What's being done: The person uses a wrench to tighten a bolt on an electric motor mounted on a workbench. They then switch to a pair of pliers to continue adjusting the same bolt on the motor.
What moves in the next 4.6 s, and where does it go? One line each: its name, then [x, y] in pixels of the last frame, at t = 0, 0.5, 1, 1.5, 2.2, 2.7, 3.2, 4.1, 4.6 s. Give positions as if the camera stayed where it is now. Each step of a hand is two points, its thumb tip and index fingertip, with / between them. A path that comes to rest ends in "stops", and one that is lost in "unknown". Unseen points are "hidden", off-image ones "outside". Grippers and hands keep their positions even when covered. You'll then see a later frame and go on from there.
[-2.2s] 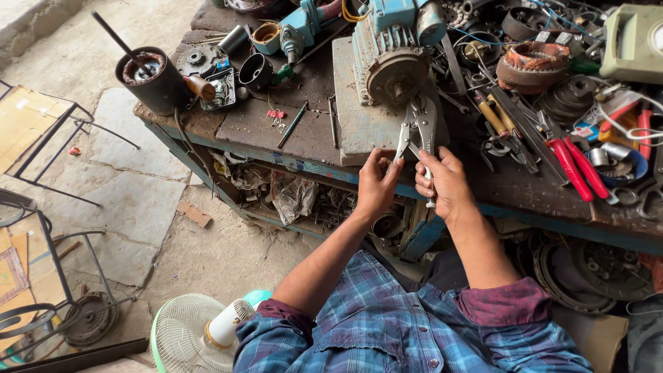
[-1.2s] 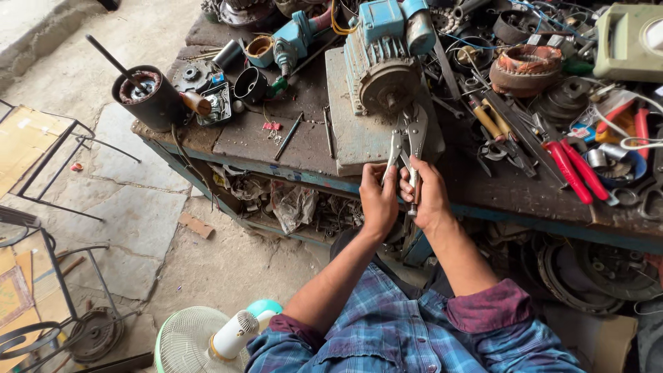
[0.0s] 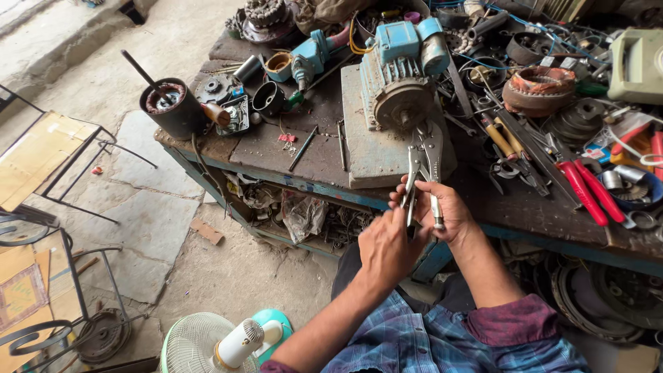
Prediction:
silver locking pliers: [425, 166] [417, 166] [419, 163] [419, 164] [423, 169] [419, 165] [421, 162] [437, 157] [426, 157]
left hand: [428, 229]/[403, 216] [432, 223]/[415, 234] [432, 224]/[424, 241] [436, 225]/[426, 240] [424, 235]/[409, 214] [422, 230]/[403, 211] [427, 235]/[396, 211] [547, 300]/[565, 286] [452, 214]/[425, 164]
right hand: [419, 179]/[403, 178] [410, 172]/[399, 177] [408, 175]/[396, 179] [405, 177]/[395, 178] [410, 176]/[401, 182] [408, 177]/[399, 184] [409, 174]/[399, 182] [424, 164]/[414, 175] [428, 175]/[411, 175]

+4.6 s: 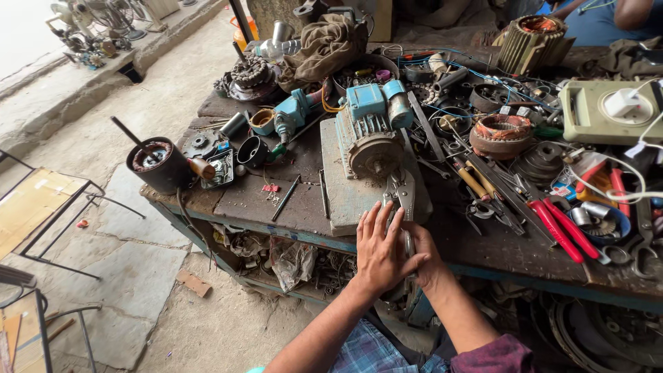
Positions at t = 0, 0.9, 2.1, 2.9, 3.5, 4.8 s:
silver locking pliers: [401, 201] [403, 203] [401, 206] [403, 206] [407, 200] [382, 197]
left hand: [427, 257]/[399, 208] [411, 263]/[373, 260] [419, 270]/[379, 256] [427, 275]/[383, 240] [425, 269]/[386, 237] [401, 223]/[363, 221]
right hand: [405, 217]/[390, 218] [391, 213]/[384, 224] [392, 215]/[386, 220] [390, 207]/[389, 220] [396, 203]/[393, 215] [385, 215]/[381, 222]

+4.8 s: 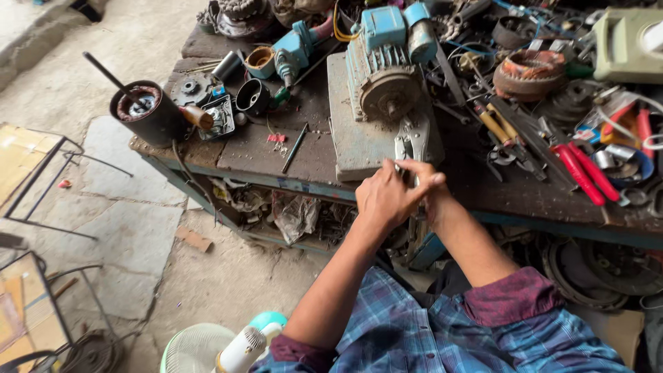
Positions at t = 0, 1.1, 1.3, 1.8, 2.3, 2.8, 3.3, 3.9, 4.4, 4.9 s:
silver locking pliers: [410, 151] [423, 155] [423, 150] [418, 146] [422, 148] [422, 150] [417, 149] [427, 155] [421, 160] [431, 150]
left hand: [438, 179]/[390, 178] [435, 164]/[389, 164] [444, 166]/[398, 164] [442, 167]/[397, 168] [442, 166]/[399, 167] [445, 168]/[402, 171] [442, 168]/[402, 171] [420, 163]/[394, 156] [377, 134]/[367, 146] [382, 132]/[373, 141]
right hand: [409, 171]/[405, 179] [432, 192]/[416, 172] [408, 149]/[400, 160] [402, 145]/[402, 163] [405, 145]/[402, 174] [410, 144]/[403, 165] [408, 144]/[397, 164] [417, 156]/[414, 169] [408, 169]/[413, 178] [418, 163]/[427, 173]

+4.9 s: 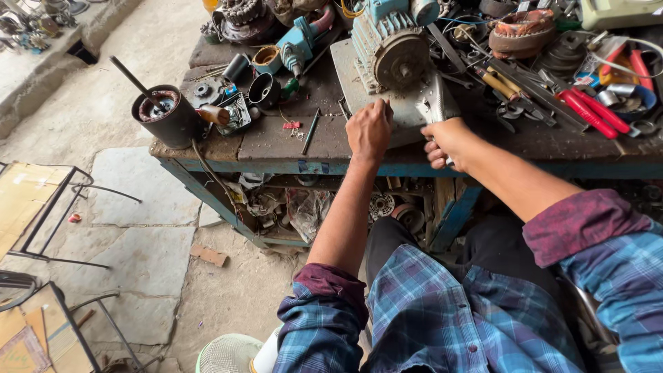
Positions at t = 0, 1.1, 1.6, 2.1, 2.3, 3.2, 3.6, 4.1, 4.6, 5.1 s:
silver locking pliers: [433, 114] [460, 129] [451, 157] [459, 129] [449, 115] [449, 123] [449, 129] [461, 122] [484, 134] [468, 123]
left hand: [388, 101]/[381, 112] [447, 174]/[443, 176] [408, 183]/[404, 186] [443, 164]/[433, 169] [423, 144]/[412, 157] [424, 143]/[417, 149] [443, 153]/[438, 154] [448, 156]/[446, 158] [466, 171]/[459, 174] [452, 160]/[447, 167]
right hand: [422, 128]/[432, 135] [449, 148]/[440, 149] [450, 184]/[440, 179] [463, 158]/[456, 152] [452, 142]/[456, 143] [454, 148]/[460, 145] [454, 150]/[457, 149] [473, 153]/[469, 144] [497, 153]/[487, 151] [483, 144]/[472, 143]

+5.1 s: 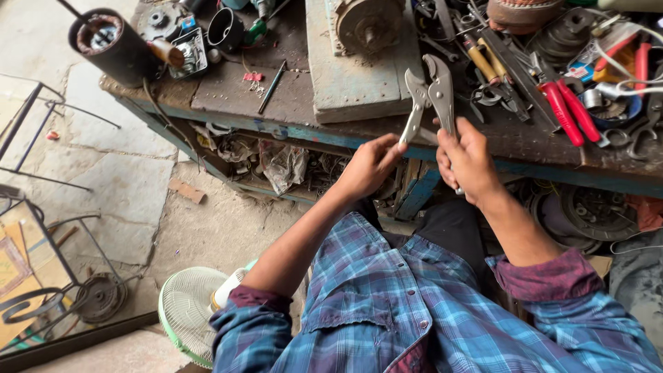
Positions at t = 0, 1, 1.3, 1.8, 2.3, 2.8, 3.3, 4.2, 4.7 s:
silver locking pliers: [431, 104] [392, 79] [402, 72] [404, 78] [398, 77] [400, 82] [404, 85] [393, 87] [389, 89]
left hand: [404, 146]/[402, 150] [373, 102]/[384, 114] [372, 102]/[381, 117] [371, 104]/[381, 117] [380, 106]/[391, 120] [378, 100]/[383, 125] [388, 105]/[396, 131] [401, 153]/[368, 157] [400, 150]/[389, 155]
right hand: [440, 133]/[432, 127] [389, 96]/[391, 102] [401, 88]/[403, 96] [402, 92]/[406, 102] [394, 94]/[401, 97] [390, 108]/[393, 118] [396, 107]/[390, 113] [381, 101]/[377, 108] [372, 103]/[369, 109]

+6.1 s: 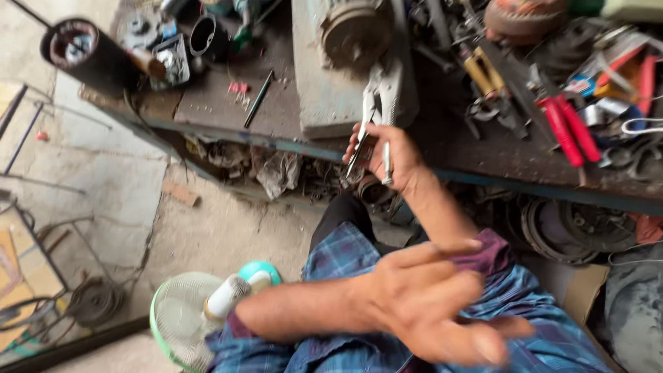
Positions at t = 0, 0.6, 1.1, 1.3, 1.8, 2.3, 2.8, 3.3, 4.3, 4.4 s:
silver locking pliers: [378, 110] [370, 105] [374, 101] [376, 102] [382, 98] [381, 106] [371, 104] [369, 103] [384, 94] [386, 99]
left hand: [505, 309]/[506, 338] [399, 183]/[374, 146] [387, 181]/[366, 183] [374, 152]/[343, 147] [408, 127]/[357, 129] [398, 139]/[355, 128] [376, 183]/[342, 163] [376, 178]/[341, 158] [403, 136]/[360, 124] [391, 156]/[357, 134]
right hand: [370, 128]/[357, 130] [363, 125]/[350, 128] [362, 119]/[353, 126] [366, 120]/[359, 125] [370, 110]/[363, 128] [369, 117]/[363, 128] [365, 108]/[352, 125] [362, 111]/[349, 123] [375, 106]/[368, 118] [376, 105]/[368, 117]

